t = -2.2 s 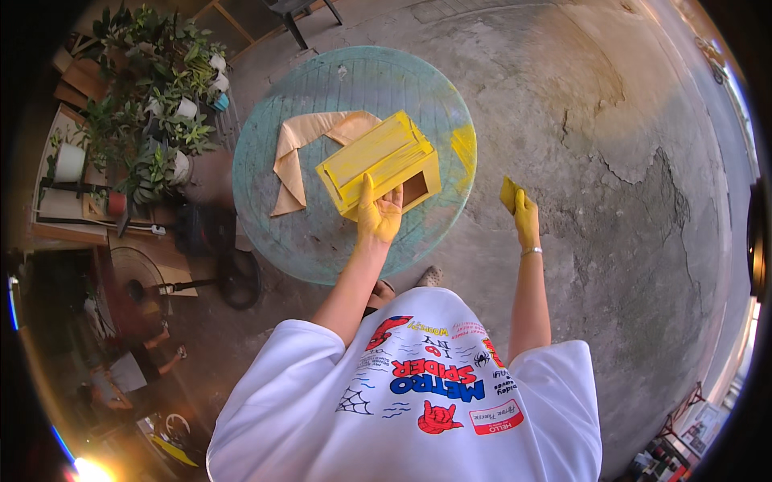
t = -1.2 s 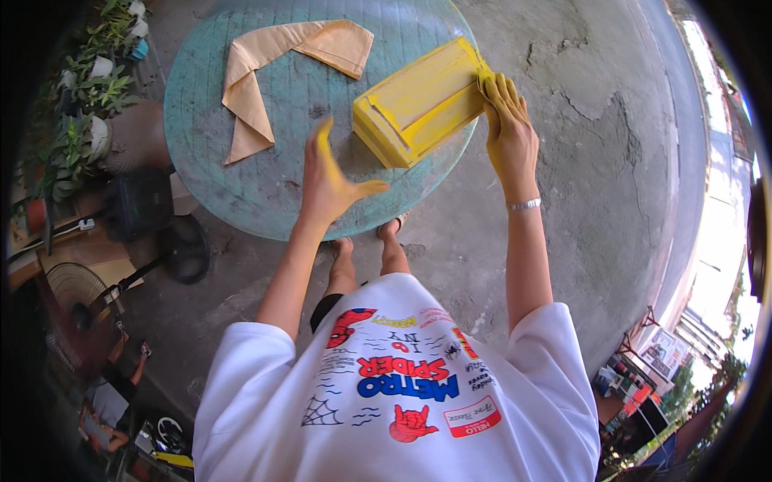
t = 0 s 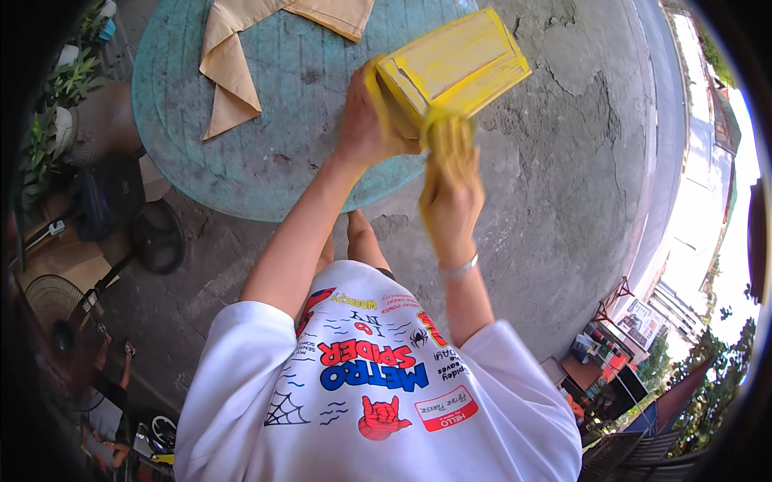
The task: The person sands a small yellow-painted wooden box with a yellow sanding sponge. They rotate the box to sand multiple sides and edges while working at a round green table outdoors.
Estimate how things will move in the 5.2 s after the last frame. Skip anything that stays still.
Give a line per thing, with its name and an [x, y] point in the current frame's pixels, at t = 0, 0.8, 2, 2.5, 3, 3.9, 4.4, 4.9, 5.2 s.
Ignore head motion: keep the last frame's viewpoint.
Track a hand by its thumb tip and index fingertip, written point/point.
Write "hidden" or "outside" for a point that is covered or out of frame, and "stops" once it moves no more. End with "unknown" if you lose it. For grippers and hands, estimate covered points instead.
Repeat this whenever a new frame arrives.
yellow sanding sponge: [445, 122] [454, 109] [495, 61] [458, 81] [508, 56] [489, 68] [487, 71] [461, 80] [435, 104]
right hand: [492, 98]/[494, 76] [452, 133]/[445, 103] [480, 79]/[486, 71] [453, 108]/[462, 82] [493, 63]/[497, 65] [476, 84]/[485, 66] [470, 86]/[486, 65] [454, 101]/[466, 78] [424, 129]/[431, 99]

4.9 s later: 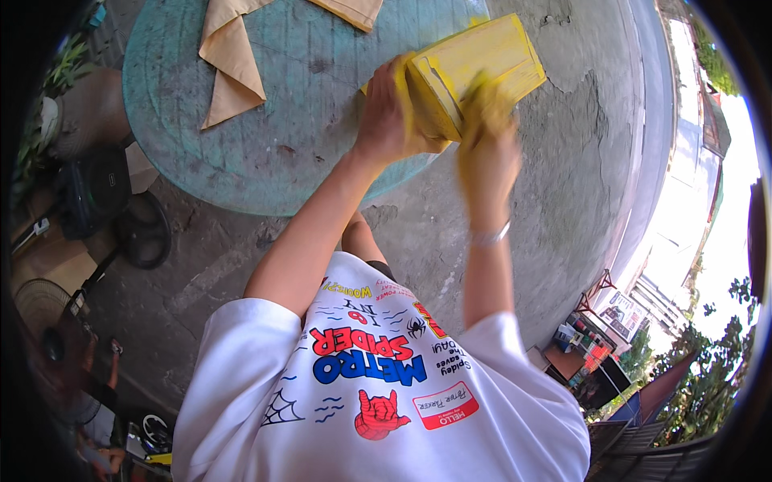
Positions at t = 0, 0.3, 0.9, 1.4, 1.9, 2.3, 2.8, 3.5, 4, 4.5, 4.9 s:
yellow sanding sponge: [484, 89] [459, 112] [489, 87] [502, 73] [498, 65] [460, 87] [515, 53] [507, 45] [483, 35] [476, 39] [512, 37]
right hand: [475, 110]/[488, 87] [445, 136]/[455, 107] [478, 104]/[489, 83] [488, 88]/[499, 72] [486, 80]/[495, 61] [448, 118]/[455, 79] [494, 60]/[500, 66] [483, 60]/[492, 54] [460, 48]/[469, 32] [456, 61]/[463, 34] [489, 53]/[499, 39]

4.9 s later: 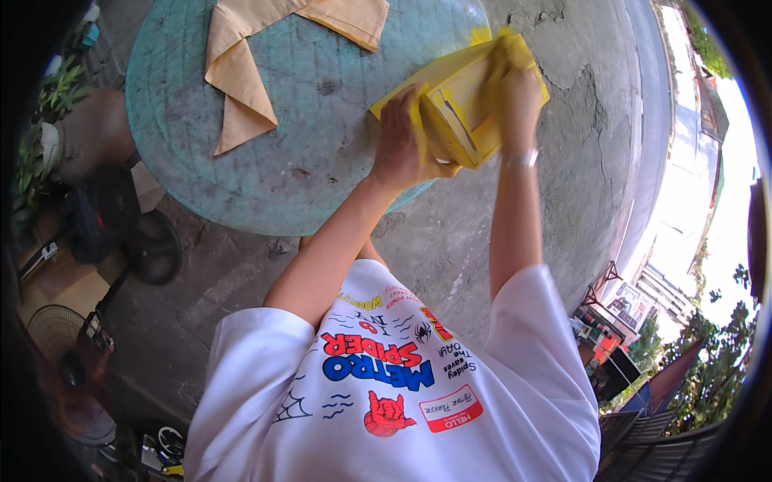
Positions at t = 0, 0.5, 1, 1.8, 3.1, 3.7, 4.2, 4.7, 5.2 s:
yellow wooden box: [468, 102] [467, 96] [472, 98] [476, 100] [478, 96] [486, 97] stops
yellow sanding sponge: [509, 52] [471, 88] [496, 90] [545, 86] [458, 132] [463, 221] [441, 247] [457, 220] [449, 249]
left hand: [461, 156]/[429, 85] [454, 156]/[421, 82] [455, 156]/[423, 82] [457, 160]/[431, 86] [451, 159]/[426, 88] [431, 187]/[435, 122] [484, 158]/[498, 106] [395, 15]/outside [419, 182]/[447, 140]
right hand: [488, 69]/[497, 53] [449, 103]/[469, 79] [485, 109]/[491, 93] [523, 120]/[525, 104] [457, 142]/[461, 115] [475, 218]/[466, 212] [448, 242]/[441, 242] [465, 216]/[457, 215] [457, 244]/[449, 246]

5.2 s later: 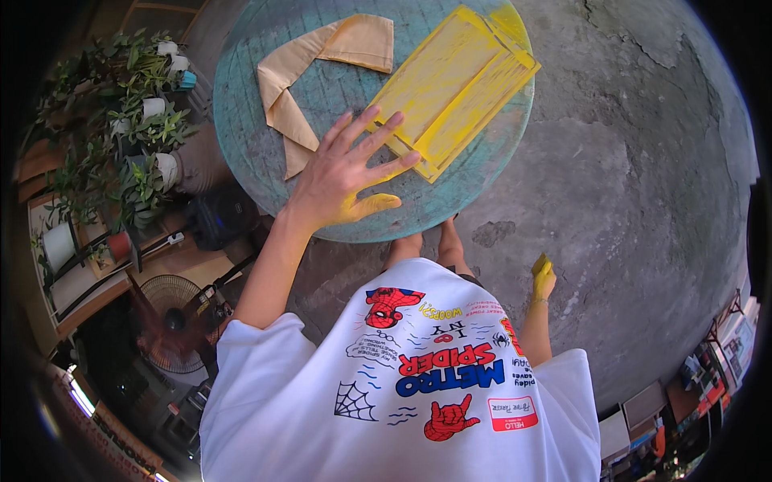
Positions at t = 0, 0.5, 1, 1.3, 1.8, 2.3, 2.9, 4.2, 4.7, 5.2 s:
yellow wooden box: [450, 93] [453, 98] [439, 85] [450, 120] [396, 150] [425, 123] [455, 70] [452, 73] [459, 70] [449, 65]
yellow sanding sponge: [542, 265] [553, 229] [545, 285] [545, 286] [558, 235] [562, 252] [540, 110] [531, 74] [496, 121] [471, 88]
left hand: [398, 200]/[417, 155] [489, 111]/[509, 74] [449, 129]/[427, 102] [419, 123]/[396, 111] [435, 118]/[405, 118] [469, 107]/[434, 99] [516, 48]/[503, 27] [404, 38]/[400, 22] [390, 42]/[392, 18] [390, 40]/[391, 17]
right hand: [549, 260]/[544, 262] [561, 229]/[556, 228] [556, 283]/[549, 278] [556, 281]/[549, 278] [567, 234]/[559, 232] [572, 252]/[565, 245] [546, 140]/[545, 107] [528, 123]/[523, 90] [497, 146]/[495, 116] [466, 106]/[468, 84]

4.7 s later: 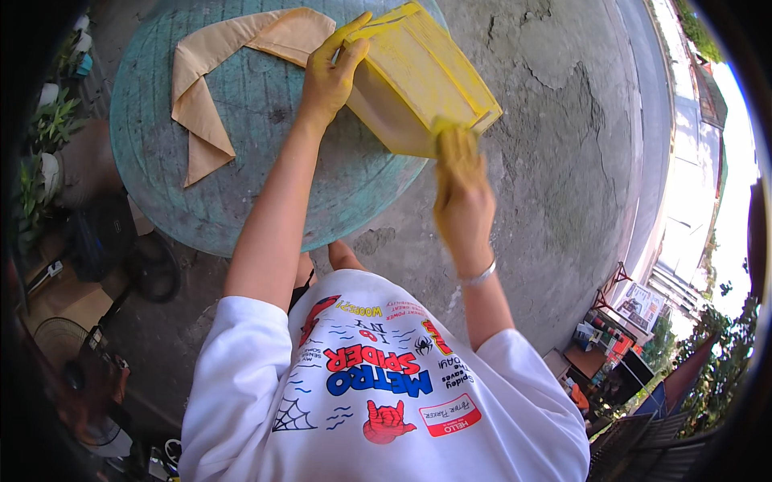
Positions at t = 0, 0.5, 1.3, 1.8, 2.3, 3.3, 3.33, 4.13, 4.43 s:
yellow wooden box: [420, 82] [417, 76] [413, 82] [409, 86] [405, 87] [412, 90] [408, 91] [400, 83] [405, 83]
yellow sanding sponge: [449, 133] [438, 101] [458, 60] [419, 26] [379, 30] [378, 48] [407, 24] [442, 40] [453, 41]
left hand: [364, 40]/[369, 18] [368, 39]/[370, 17] [409, 138]/[340, 57] [420, 120]/[342, 43] [430, 114]/[350, 43] [429, 118]/[353, 46] [430, 120]/[356, 47] [369, 25]/[378, 27] [368, 25]/[376, 27]
right hand: [447, 155]/[449, 128] [431, 116]/[434, 97] [449, 83]/[449, 67] [409, 57]/[414, 53] [395, 60]/[386, 52] [413, 54]/[402, 41] [420, 52]/[410, 39] [421, 76]/[419, 59] [426, 70]/[423, 55]

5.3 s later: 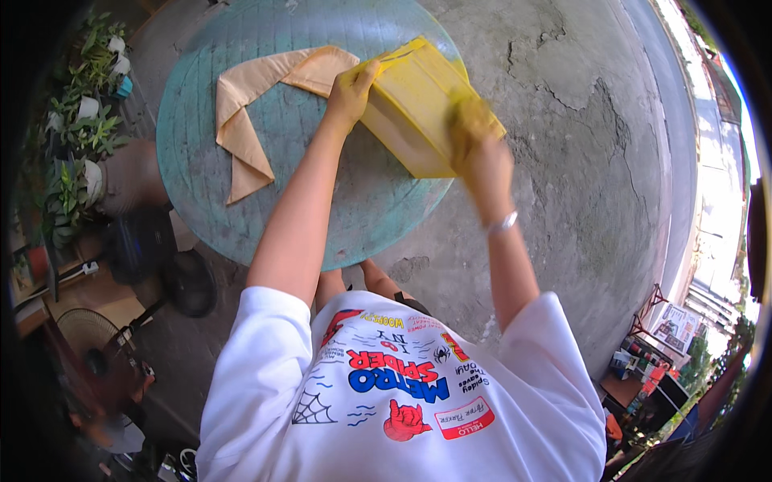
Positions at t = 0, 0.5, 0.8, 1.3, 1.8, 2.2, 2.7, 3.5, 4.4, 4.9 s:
yellow sanding sponge: [468, 114] [500, 112] [501, 121] [491, 129] [461, 160] [486, 126] [446, 60] [410, 52] [400, 92] [534, 138]
left hand: [378, 60]/[387, 68] [372, 62]/[379, 69] [369, 61]/[377, 77] [366, 62]/[371, 73] [366, 62]/[375, 66] [378, 62]/[387, 61] [352, 69]/[375, 71] [335, 82]/[367, 82] [345, 74]/[367, 81] [408, 89]/[392, 54]
right hand: [459, 138]/[455, 114] [483, 159]/[480, 130] [484, 165]/[481, 137] [477, 169]/[477, 140] [461, 184]/[458, 158] [475, 147]/[472, 123] [432, 95]/[430, 81] [408, 78]/[404, 66] [425, 114]/[412, 104] [529, 150]/[527, 137]

